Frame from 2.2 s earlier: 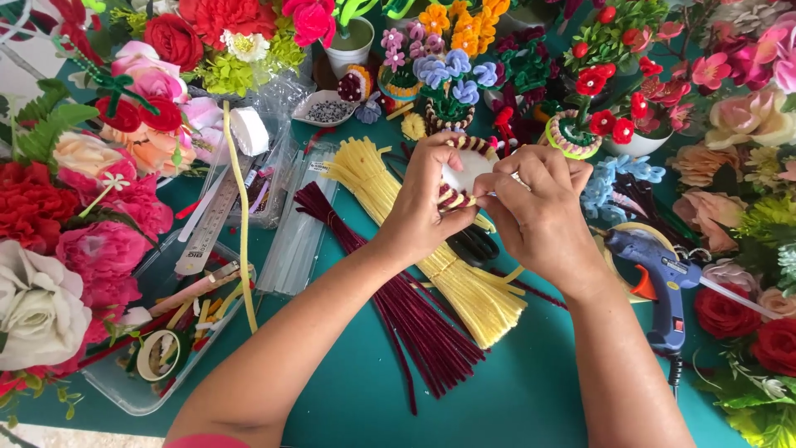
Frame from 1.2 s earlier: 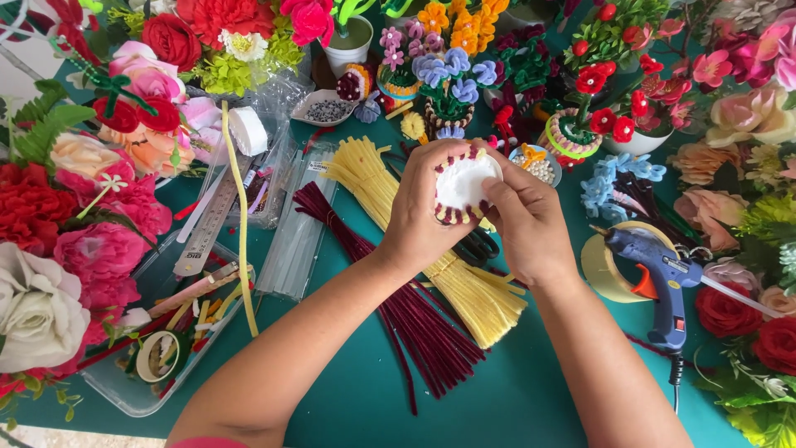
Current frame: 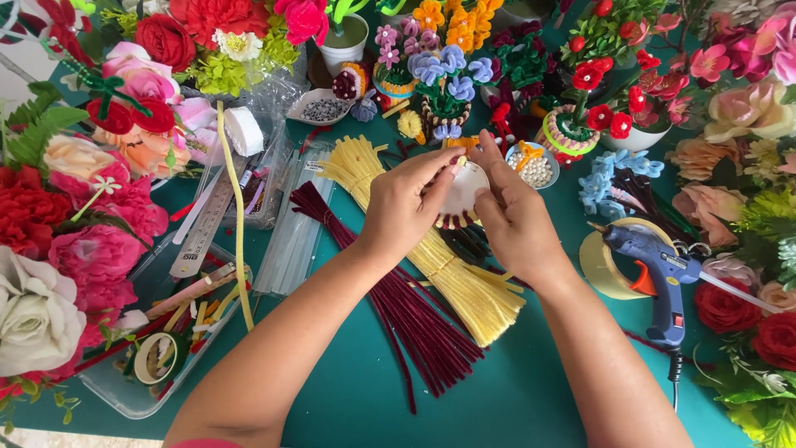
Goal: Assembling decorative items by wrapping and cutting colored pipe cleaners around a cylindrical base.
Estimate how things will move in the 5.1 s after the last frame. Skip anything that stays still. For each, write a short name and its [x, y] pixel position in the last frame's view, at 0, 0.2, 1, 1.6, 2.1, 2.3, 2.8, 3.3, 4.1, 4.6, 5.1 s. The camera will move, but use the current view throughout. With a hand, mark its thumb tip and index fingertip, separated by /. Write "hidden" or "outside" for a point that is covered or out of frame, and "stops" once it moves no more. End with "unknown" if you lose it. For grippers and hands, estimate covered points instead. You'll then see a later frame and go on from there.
white cylinder wrapped in maroon and yellow stripes: [463, 190] [463, 192] [476, 171] [446, 150] [441, 150] [443, 152] [437, 150] [386, 124] [336, 119] [362, 127] [369, 130]
black-handled scissors: [468, 243] [468, 243] [468, 243] [468, 243] [468, 243] [468, 243] [468, 243] [450, 228] [428, 191] [405, 205] [409, 203]
left hand: [454, 170]/[464, 148] [455, 170]/[464, 148] [479, 205]/[492, 186] [454, 161]/[442, 131] [440, 150]/[433, 115] [438, 149]/[431, 117] [447, 157]/[426, 136] [403, 129]/[373, 112] [351, 108]/[312, 107] [382, 121]/[352, 117] [391, 124]/[360, 121]
right hand: [488, 200]/[484, 138] [488, 198]/[480, 135] [503, 187]/[530, 113] [477, 172]/[474, 158] [480, 178]/[475, 166] [476, 177]/[473, 173] [461, 179]/[463, 174] [467, 235]/[468, 220] [443, 233]/[439, 233] [411, 241]/[408, 217] [411, 234]/[415, 228]

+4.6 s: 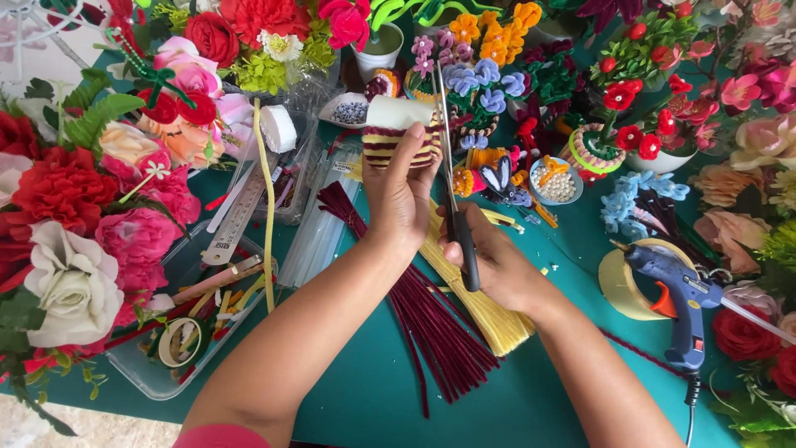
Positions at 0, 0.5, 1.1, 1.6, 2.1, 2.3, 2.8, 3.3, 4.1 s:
white cylinder wrapped in maroon and yellow stripes: [399, 131] [406, 135] [408, 137] [408, 135] [398, 126] [415, 130] [446, 151] [455, 158] [475, 158]
black-handled scissors: [454, 207] [454, 206] [456, 209] [461, 204] [466, 220] [497, 233] stops
left hand: [421, 127]/[389, 121] [428, 130]/[395, 125] [429, 130]/[398, 126] [428, 129]/[396, 124] [417, 123]/[383, 115] [442, 143]/[397, 116] [478, 172]/[420, 129] [503, 187]/[438, 131] [517, 203]/[468, 136]
right hand: [440, 245]/[435, 221] [439, 238]/[440, 233] [440, 233]/[445, 245] [444, 222]/[446, 249] [466, 247]/[483, 237] [478, 207]/[475, 194] [491, 203]/[491, 176] [501, 197]/[506, 176] [503, 192]/[501, 188]

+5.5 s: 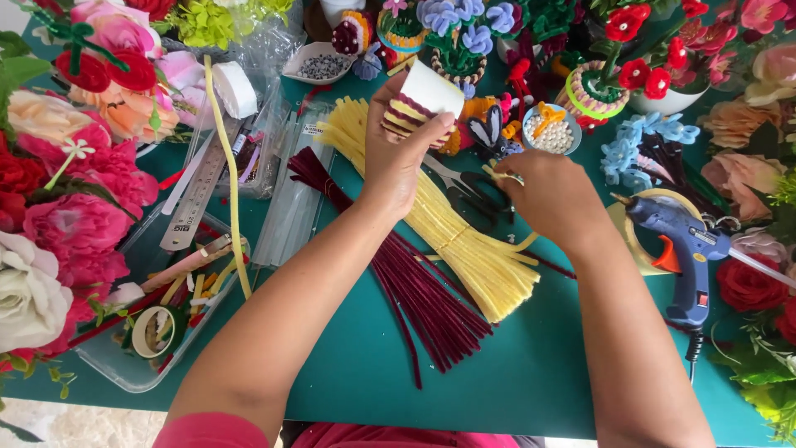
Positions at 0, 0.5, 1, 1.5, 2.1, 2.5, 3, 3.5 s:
white cylinder wrapped in maroon and yellow stripes: [423, 105] [395, 80] [390, 82] [387, 91] [374, 85] [338, 75] [399, 103] [373, 133]
bundle of yellow pipe cleaners: [438, 221] [450, 185] [450, 183] [452, 198] [446, 203] [426, 202] [465, 210] [465, 210]
short yellow pipe cleaner offcut: [430, 258] [430, 258] [438, 234] [487, 243] hidden hidden hidden hidden
left hand: [444, 121]/[408, 79] [414, 102]/[368, 60] [410, 100]/[364, 60] [410, 102]/[364, 68] [407, 96]/[325, 69] [376, 85]/[270, 67] [435, 117]/[348, 82] [398, 150]/[346, 115]
right hand: [505, 178]/[496, 171] [501, 217]/[470, 201] [456, 234]/[466, 248] [505, 238]/[521, 250] [466, 170]/[461, 165] [444, 189]/[442, 183] [447, 176]/[446, 169] [445, 177]/[438, 170]

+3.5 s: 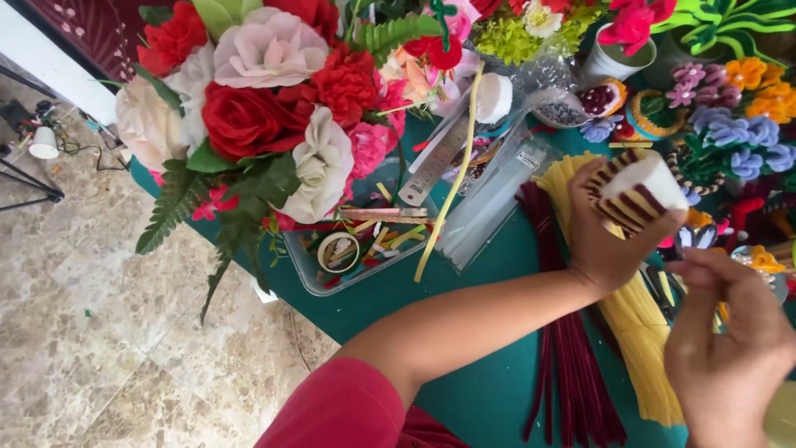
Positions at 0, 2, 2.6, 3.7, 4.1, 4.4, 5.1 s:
white cylinder wrapped in maroon and yellow stripes: [638, 193] [702, 164] [661, 154] [764, 208] [760, 209] [751, 212] [770, 215]
long yellow pipe cleaner: [461, 174] [789, 239] [791, 262] outside outside [786, 315] outside
left hand: [674, 220]/[604, 164] [698, 199]/[695, 175] [643, 179]/[657, 141] [777, 238]/[731, 177] [768, 216]/[730, 183] [751, 212]/[714, 189] [789, 237]/[734, 196]
right hand: [704, 264]/[692, 254] [779, 304]/[783, 283] outside outside [780, 265]/[788, 258] [770, 261]/[766, 262] [793, 264]/outside

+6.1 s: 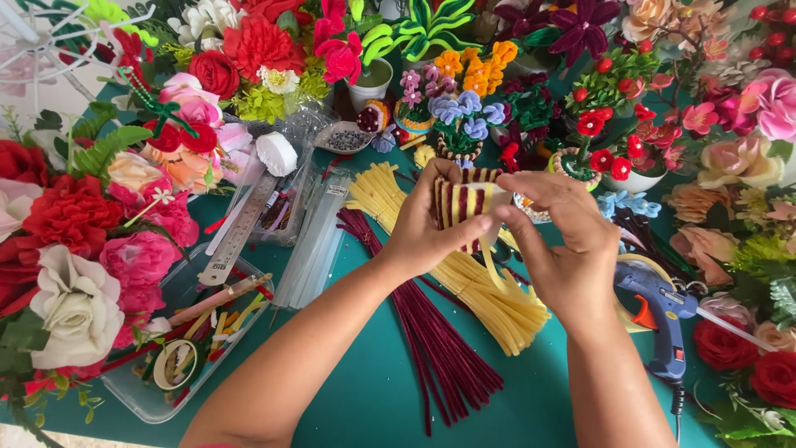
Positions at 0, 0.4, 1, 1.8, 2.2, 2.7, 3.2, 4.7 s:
white cylinder wrapped in maroon and yellow stripes: [469, 205] [471, 207] [475, 205] [446, 174] [448, 173] [427, 165] [402, 154] [384, 155]
black-handled scissors: [467, 243] [467, 243] [467, 243] [467, 243] [467, 243] [467, 243] [460, 238] [507, 242]
bundle of yellow pipe cleaners: [456, 271] [456, 271] [456, 271] [456, 271] [456, 271] [456, 271] [449, 283] [442, 293]
long yellow pipe cleaner: [489, 259] [491, 261] [491, 263] [472, 208] [478, 206] [522, 202] [506, 222] [523, 91]
left hand: [489, 225]/[462, 190] [494, 232]/[466, 194] [494, 237]/[465, 198] [453, 182]/[429, 162] [449, 173]/[427, 160] [432, 175]/[431, 145] [400, 155]/[400, 140] [385, 149]/[385, 143]
right hand: [502, 202]/[504, 182] [493, 204]/[493, 196] [499, 214]/[499, 209] [482, 209]/[498, 196] [479, 203]/[477, 205] [577, 182]/[564, 179] [468, 267]/[454, 276] [494, 285]/[496, 266]

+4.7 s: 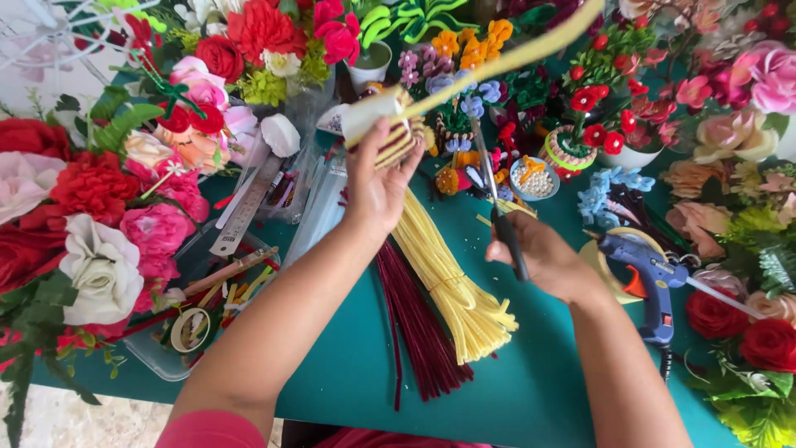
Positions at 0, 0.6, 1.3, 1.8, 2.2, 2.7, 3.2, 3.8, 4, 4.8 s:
white cylinder wrapped in maroon and yellow stripes: [381, 126] [400, 141] [413, 151] [414, 151] [415, 154] [416, 156] [395, 157] [402, 159] [402, 154] [413, 163]
black-handled scissors: [499, 209] [476, 206] [456, 206] [457, 209] [458, 215] [458, 217] [469, 203] [447, 202] stops
long yellow pipe cleaner: [510, 60] [486, 114] [489, 132] [490, 133] [492, 135] [491, 131] [512, 120] stops
left hand: [381, 118]/[382, 115] [415, 143]/[389, 133] [429, 158]/[397, 136] [432, 159]/[398, 133] [430, 163]/[398, 134] [430, 166]/[399, 137] [409, 161]/[379, 140] [419, 163]/[380, 142] [429, 166]/[384, 145] [449, 170]/[394, 145]
right hand: [487, 250]/[491, 235] [470, 256]/[458, 241] [438, 237]/[439, 227] [444, 236]/[442, 237] [448, 233]/[444, 241] [447, 239]/[444, 245] [460, 226]/[476, 231] [449, 188]/[450, 184] [433, 159]/[438, 164] [446, 171]/[450, 161]

